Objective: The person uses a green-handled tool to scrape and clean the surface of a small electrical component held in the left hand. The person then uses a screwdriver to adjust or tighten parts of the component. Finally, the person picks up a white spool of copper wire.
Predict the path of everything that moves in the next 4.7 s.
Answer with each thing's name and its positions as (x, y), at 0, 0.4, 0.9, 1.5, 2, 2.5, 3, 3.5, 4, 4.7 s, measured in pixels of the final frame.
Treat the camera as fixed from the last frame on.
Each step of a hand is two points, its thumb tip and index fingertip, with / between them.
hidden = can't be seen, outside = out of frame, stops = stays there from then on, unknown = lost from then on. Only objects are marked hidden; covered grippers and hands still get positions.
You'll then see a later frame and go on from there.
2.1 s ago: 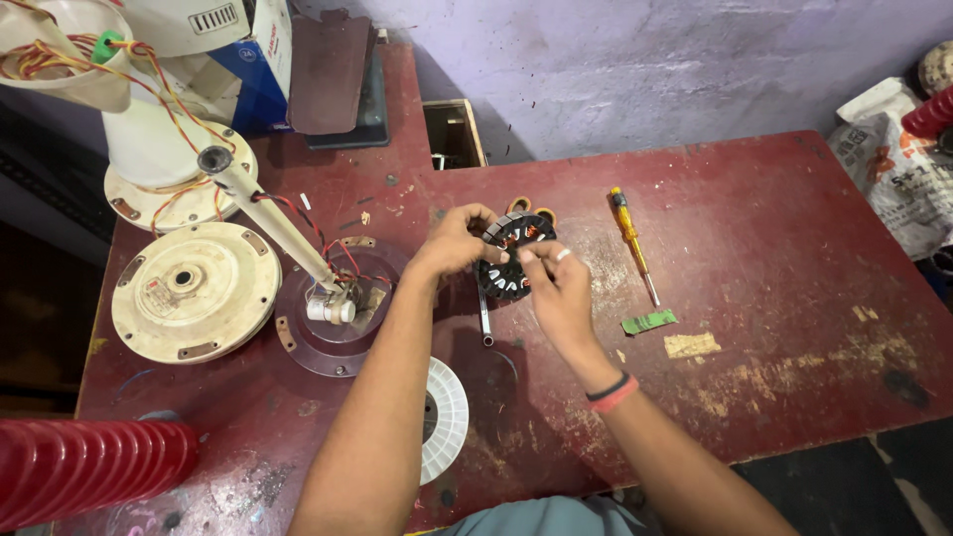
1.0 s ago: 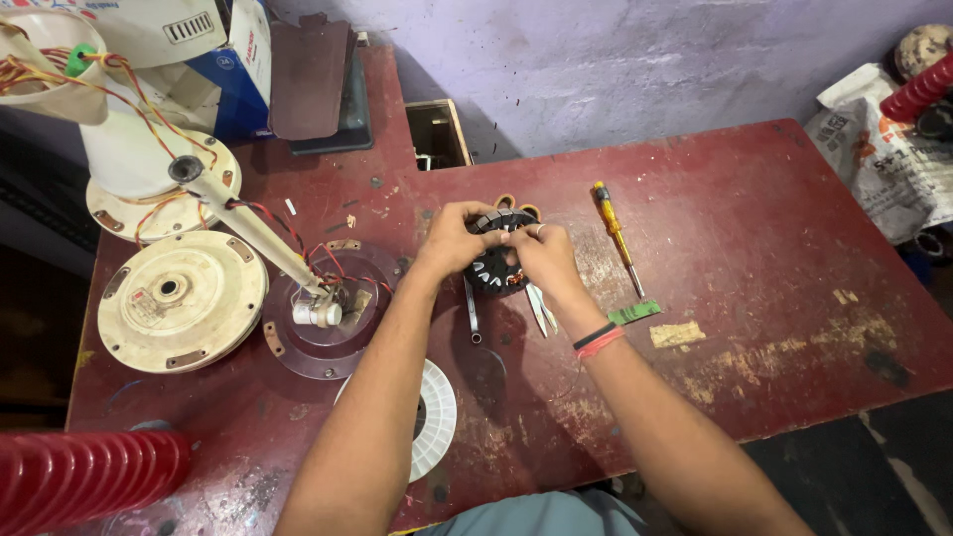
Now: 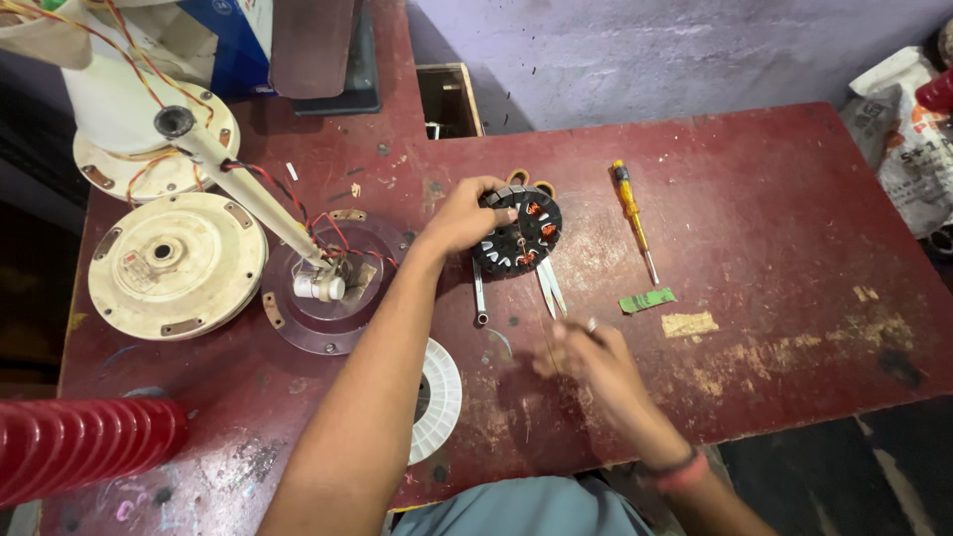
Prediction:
thin strand of copper wire: (536, 280) (522, 233) (550, 314) (512, 242) (532, 272) (532, 269) (533, 265) (534, 262) (537, 278) hidden
left hand: (511, 217)/(510, 199) (491, 224)/(510, 193) (489, 223)/(505, 180) (489, 223)/(507, 187) (511, 216)/(508, 191) (506, 218)/(509, 194) (508, 216)/(505, 192) (507, 215)/(504, 192) (506, 217)/(503, 194) (500, 216)/(510, 199)
right hand: (562, 332)/(544, 330) (530, 235)/(523, 234) (521, 193)/(514, 191) (524, 252)/(517, 250) (552, 285)/(542, 295) (523, 214)/(514, 220) (525, 239)/(522, 242) (594, 397)/(585, 402) (639, 481)/(631, 479) (617, 341)/(619, 335)

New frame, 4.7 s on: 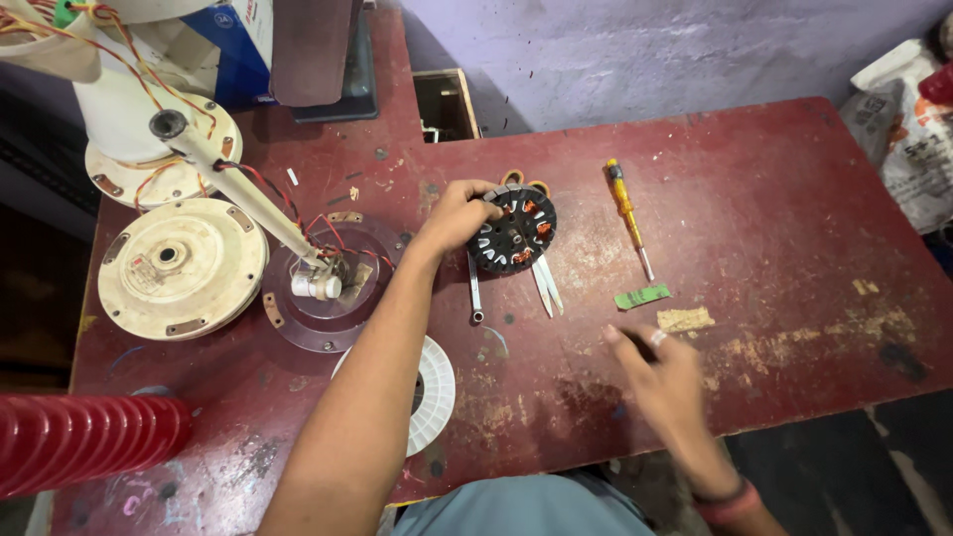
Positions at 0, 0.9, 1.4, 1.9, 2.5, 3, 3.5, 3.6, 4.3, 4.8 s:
thin strand of copper wire: hidden (565, 322) hidden hidden (512, 239) (535, 279) (532, 271) (531, 269) (527, 257) (535, 269)
left hand: (496, 213)/(506, 197) (479, 174)/(506, 186) (478, 168)/(493, 197) (481, 195)/(493, 190) (484, 194)/(495, 188) (508, 211)/(506, 189) (506, 216)/(502, 192) (503, 215)/(502, 191) stops
right hand: (613, 334)/(615, 329) (516, 202)/(514, 200) (505, 222)/(501, 215) (505, 234)/(500, 227) (523, 243)/(517, 241) (562, 329)/(551, 334) (513, 218)/(509, 224) (512, 220)/(508, 223) (558, 307)/(555, 322) (639, 480)/(635, 482)

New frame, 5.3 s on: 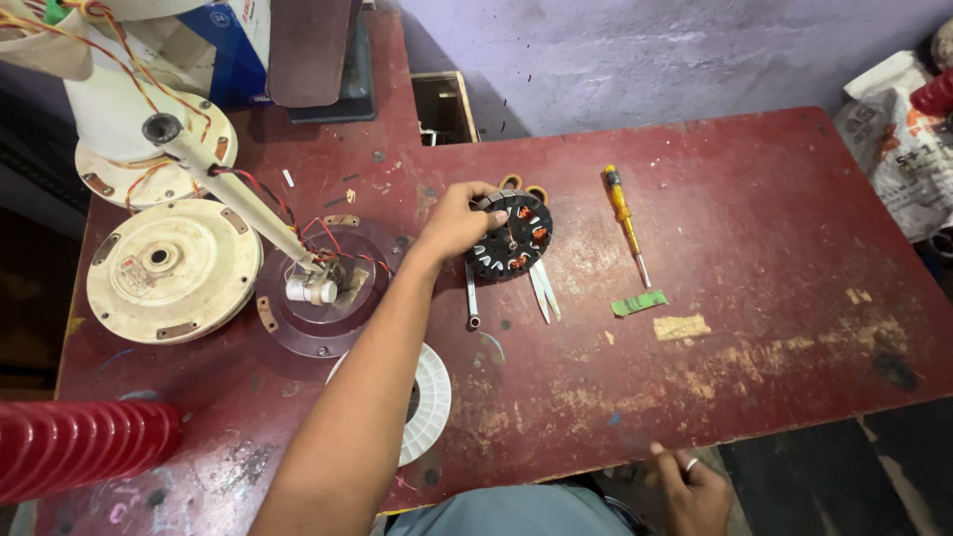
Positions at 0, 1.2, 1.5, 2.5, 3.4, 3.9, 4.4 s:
black motor stator with copper coils: (508, 234) (505, 238) (502, 239) (507, 239) (511, 240) (514, 230) (564, 256)
left hand: (504, 217)/(504, 201) (482, 173)/(506, 193) (478, 170)/(504, 191) (505, 219)/(504, 195) (504, 217)/(496, 197) (509, 211)/(499, 193) (509, 205)/(493, 165)
right hand: (657, 454)/(652, 452) (520, 213)/(518, 206) (501, 209)/(499, 201) (549, 312)/(535, 314) (516, 216)/(516, 219) (589, 412)/(583, 417) (636, 429)/(641, 406)

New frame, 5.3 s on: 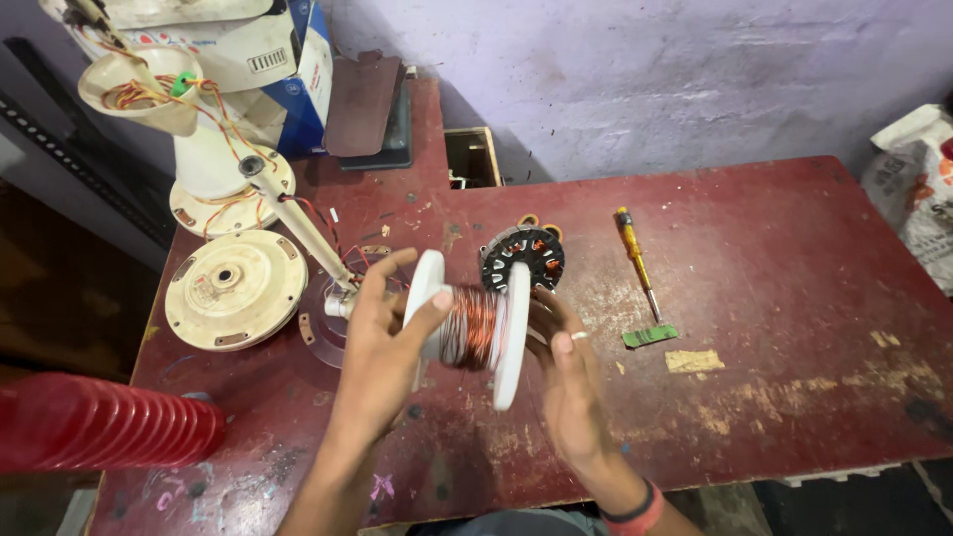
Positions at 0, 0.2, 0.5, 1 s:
white spool of copper wire: (469, 326) (474, 292) (468, 271) (474, 304)
left hand: (444, 299)/(414, 253) (449, 265)/(414, 224) (436, 252)/(399, 215) (464, 267)/(453, 212)
right hand: (557, 341)/(538, 297) (550, 322)/(522, 292) (461, 342)/(489, 298) (567, 292)/(553, 293)

